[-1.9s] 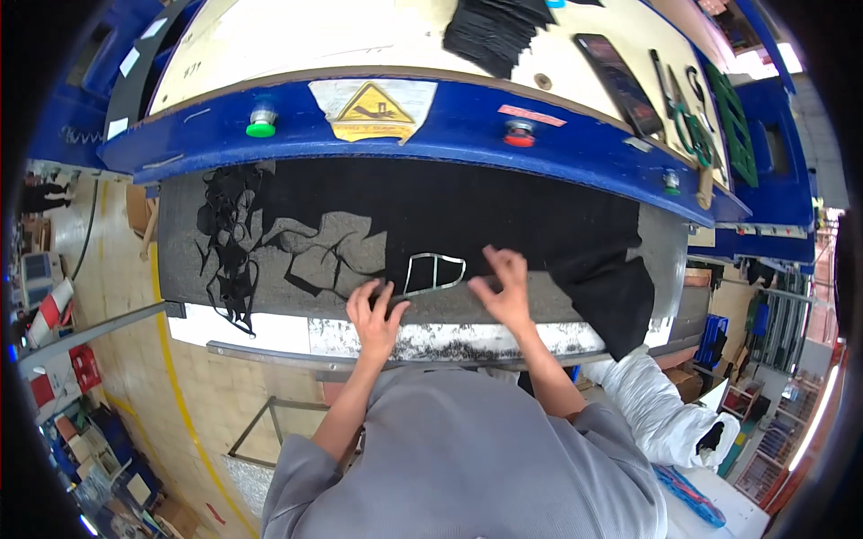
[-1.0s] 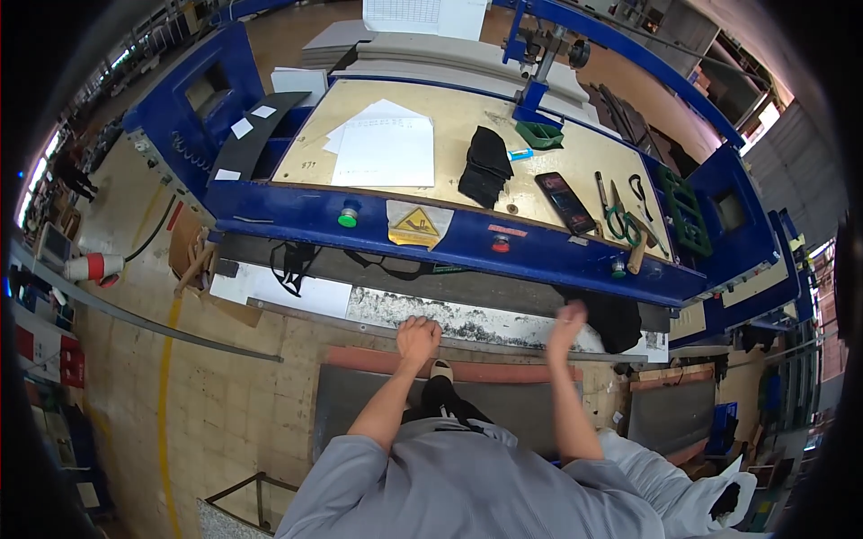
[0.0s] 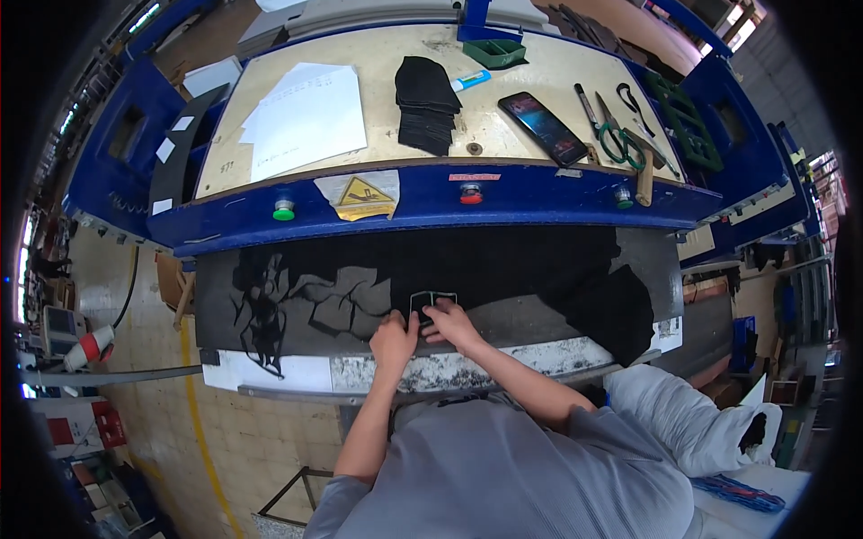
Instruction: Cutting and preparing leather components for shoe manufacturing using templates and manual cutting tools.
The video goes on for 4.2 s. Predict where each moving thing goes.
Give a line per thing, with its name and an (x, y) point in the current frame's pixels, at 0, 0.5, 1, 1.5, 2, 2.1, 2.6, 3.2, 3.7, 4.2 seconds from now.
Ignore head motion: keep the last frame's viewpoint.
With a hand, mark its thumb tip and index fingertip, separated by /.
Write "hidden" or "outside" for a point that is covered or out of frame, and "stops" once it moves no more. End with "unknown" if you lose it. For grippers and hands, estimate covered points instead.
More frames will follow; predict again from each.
green metal cutting die: (433, 306) (474, 315) (506, 336) (468, 281) (461, 287) (465, 288) (474, 296) (475, 297) (476, 303) (467, 241)
grey sliding cutting table: (438, 323) (438, 323) (438, 323) (438, 323) (438, 323) (438, 323) (438, 323) (438, 323) (438, 323) (439, 288)
left hand: (413, 318)/(406, 331) (433, 326)/(422, 325) (425, 356)/(420, 346) (430, 355)/(425, 354) (439, 304)/(440, 286) (445, 301)/(446, 284) (453, 324)/(449, 313) (456, 320)/(452, 313) (454, 327)/(450, 319) (413, 339)/(414, 330)
right hand: (426, 310)/(429, 305) (475, 306)/(474, 321) (497, 326)/(506, 338) (466, 305)/(477, 297) (474, 308)/(469, 283) (478, 307)/(476, 273) (486, 316)/(472, 283) (492, 316)/(490, 274) (491, 320)/(492, 279) (620, 217)/(624, 216)

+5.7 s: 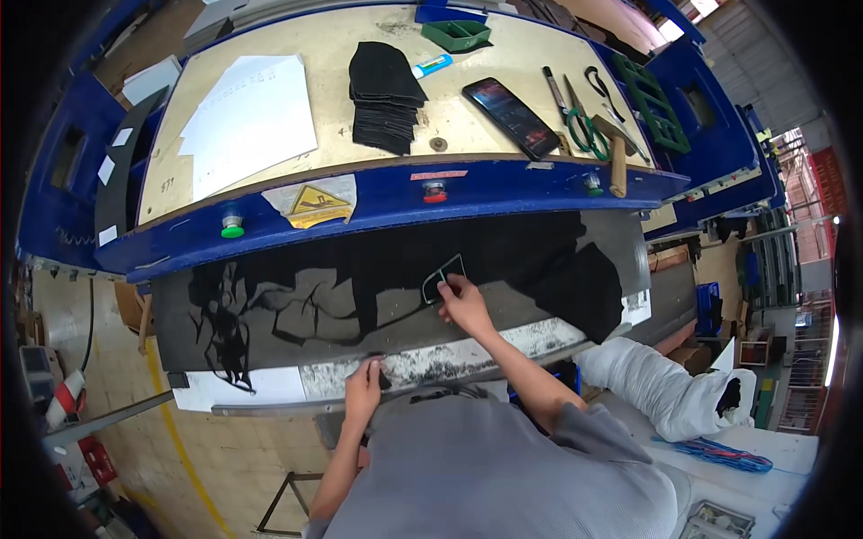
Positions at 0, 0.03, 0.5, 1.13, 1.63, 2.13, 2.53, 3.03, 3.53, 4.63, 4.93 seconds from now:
green metal cutting die: (442, 279) (444, 283) (446, 299) (523, 297) (516, 304) stops
small bunch of black cut pieces: (382, 377) (379, 377) (397, 346) (424, 304) (441, 306) (389, 316) (453, 341) (476, 340) (443, 330) (376, 60) (376, 60)
left hand: (378, 362)/(382, 361) (373, 360)/(378, 357) (400, 315)/(399, 325) (435, 305)/(425, 300) (441, 314)/(434, 304) (375, 312)/(383, 295) (430, 321)/(447, 319) (445, 323)/(467, 320) (429, 312)/(431, 308) (371, 312)/(369, 295) (374, 344)/(365, 334)
right hand: (443, 288)/(445, 283) (441, 282)/(441, 286) (432, 284)/(440, 308) (508, 289)/(521, 315) (454, 309)/(454, 291) (484, 289)/(495, 286) (471, 336)/(455, 332) (496, 344)/(487, 313) (453, 324)/(449, 312) (454, 117)/(459, 98) (516, 306)/(525, 289)

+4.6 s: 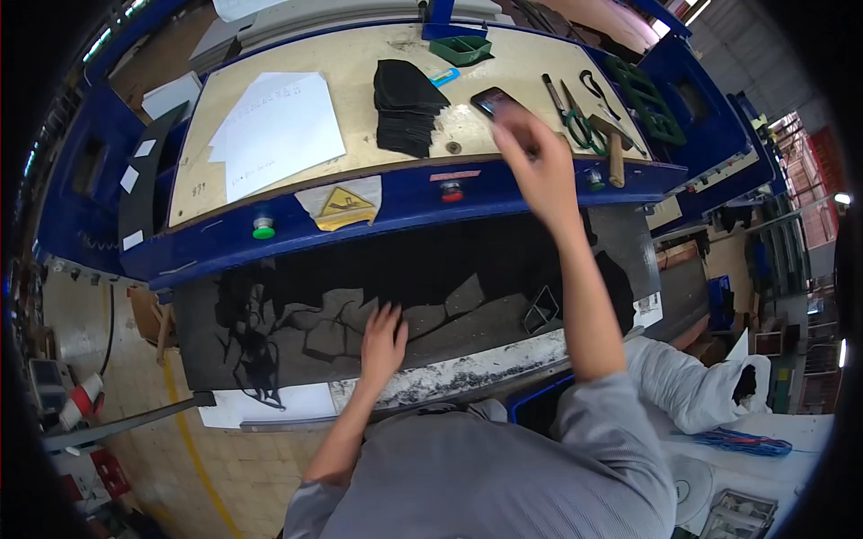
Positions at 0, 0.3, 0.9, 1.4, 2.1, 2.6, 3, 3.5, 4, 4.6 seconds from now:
green metal cutting die: (541, 310) (543, 318) (531, 272) (526, 272) (526, 272) (526, 272) (526, 272) (526, 272) (526, 269) (446, 329)
large black material sheet: (425, 265) (425, 265) (439, 273) (455, 287) (446, 295) (420, 294) (417, 293) (419, 295) (397, 301) (397, 301)
left hand: (408, 325)/(405, 309) (408, 355)/(399, 346) (402, 374)/(395, 371) (277, 294)/(258, 290) (284, 302)/(270, 300) (298, 351)/(280, 325) (293, 348)/(270, 330) (278, 306)/(265, 288) (311, 332)/(300, 308) (430, 281)/(439, 261)
right hand: (495, 144)/(499, 126) (542, 317)/(550, 301) (523, 273)/(522, 257) (579, 285)/(598, 273) (599, 318)/(606, 319) (599, 325)/(609, 318) (599, 321)/(612, 309) (575, 334)/(590, 321) (521, 270)/(554, 267) (455, 350)/(460, 330)

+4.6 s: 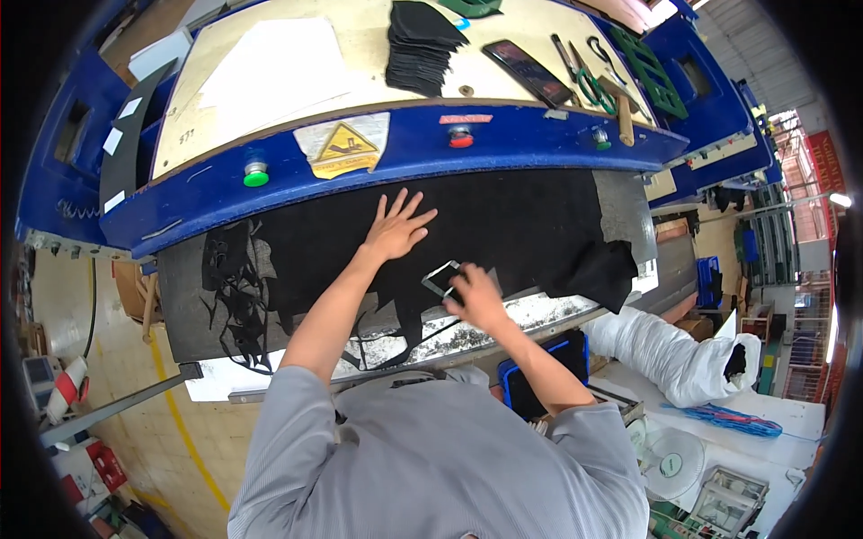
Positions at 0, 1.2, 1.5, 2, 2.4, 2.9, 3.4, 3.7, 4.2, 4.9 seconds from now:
green metal cutting die: (445, 280) (387, 217) (334, 312) (295, 333) (280, 270) (312, 285) (281, 303) (284, 302) (283, 297) (292, 300)
left hand: (424, 233)/(432, 212) (353, 218)/(366, 199) (344, 220)/(356, 198) (315, 214)/(320, 202) (307, 208)/(307, 194) (296, 245)/(299, 219) (277, 323)/(275, 315) (283, 320)/(277, 319) (282, 323)/(277, 324) (288, 309)/(279, 300)
right hand: (452, 305)/(456, 285) (400, 252)/(404, 235) (369, 337)/(360, 316) (331, 353)/(318, 339) (312, 301)/(308, 284) (353, 320)/(350, 301) (318, 312)/(305, 281) (314, 290)/(290, 289) (315, 279)/(321, 277) (333, 298)/(333, 281)

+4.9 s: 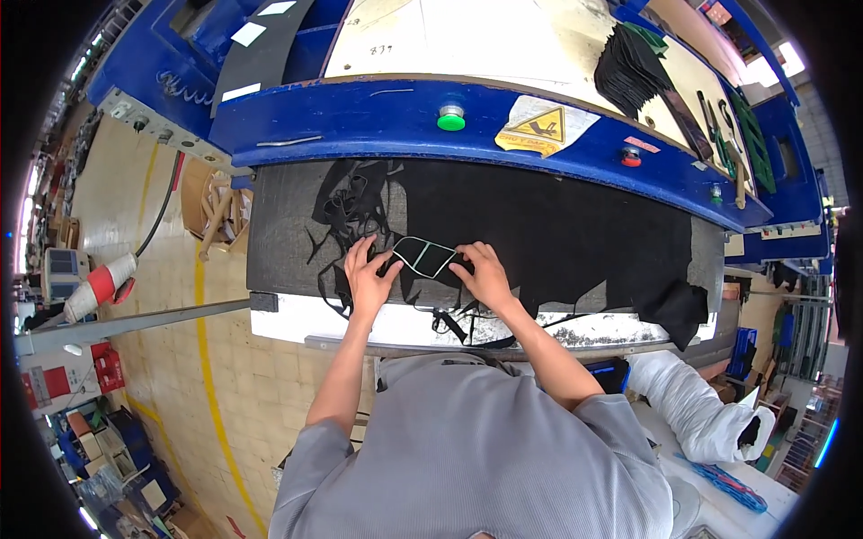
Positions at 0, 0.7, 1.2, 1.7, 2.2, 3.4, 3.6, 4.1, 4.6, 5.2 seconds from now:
green metal cutting die: (423, 256) (429, 272) (429, 257) (423, 261) (420, 262) (413, 238) (413, 238) (405, 188) stops
grey sliding cutting table: (492, 267) (492, 267) (492, 267) (492, 267) (492, 267) (492, 267) (492, 267) (467, 245) (487, 213) (505, 208)
left hand: (399, 265)/(391, 254) (419, 296)/(400, 275) (403, 273)/(390, 256) (393, 272)/(385, 264) (391, 272)/(383, 265) (394, 266)/(387, 256) (394, 266)/(386, 255) (393, 273)/(387, 275) (408, 224)/(401, 238) (405, 221)/(400, 226)
right hand: (454, 265)/(459, 249) (448, 257)/(449, 245) (443, 271)/(448, 264) (442, 273)/(441, 260) (440, 271)/(437, 257) (445, 268)/(444, 254) (443, 267)/(443, 253) (486, 190)/(487, 191) (479, 123)/(476, 147) (495, 254)/(506, 237)

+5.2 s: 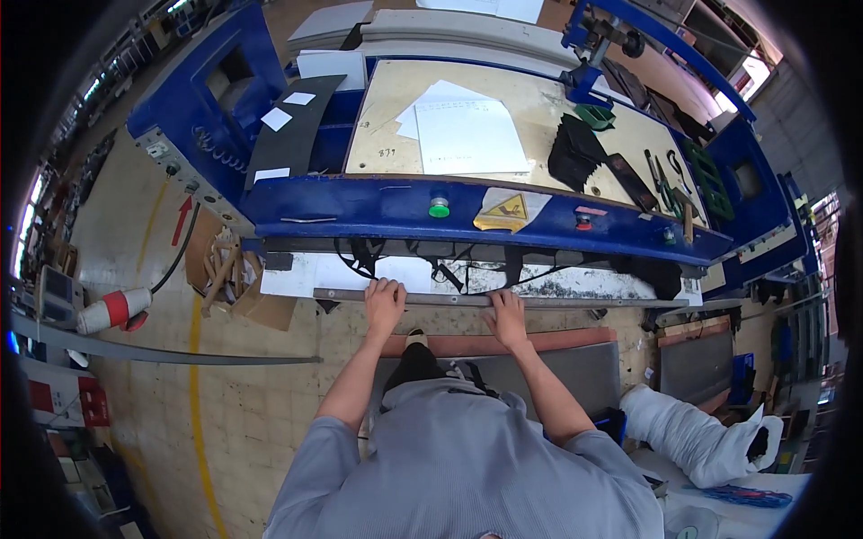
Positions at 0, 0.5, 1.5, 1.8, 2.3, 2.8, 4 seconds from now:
green metal cutting die: (406, 248) (406, 248) (482, 291) (496, 297) stops
grey sliding cutting table: (488, 274) (484, 280) (486, 327) stops
black cut piece: hidden hidden hidden (433, 314) (446, 312) (584, 94) (567, 131)
left hand: (402, 284)/(397, 289) (399, 305)/(394, 308) (417, 312)/(403, 287) (427, 316)/(425, 305) (452, 314)/(447, 309) (416, 314)/(415, 309) (413, 337)/(413, 320)
right hand: (481, 310)/(489, 295) (482, 323)/(490, 313) (477, 307)/(483, 302) (453, 311)/(457, 292) (468, 303)/(475, 302) (602, 105)/(605, 129) (589, 128)/(589, 146)

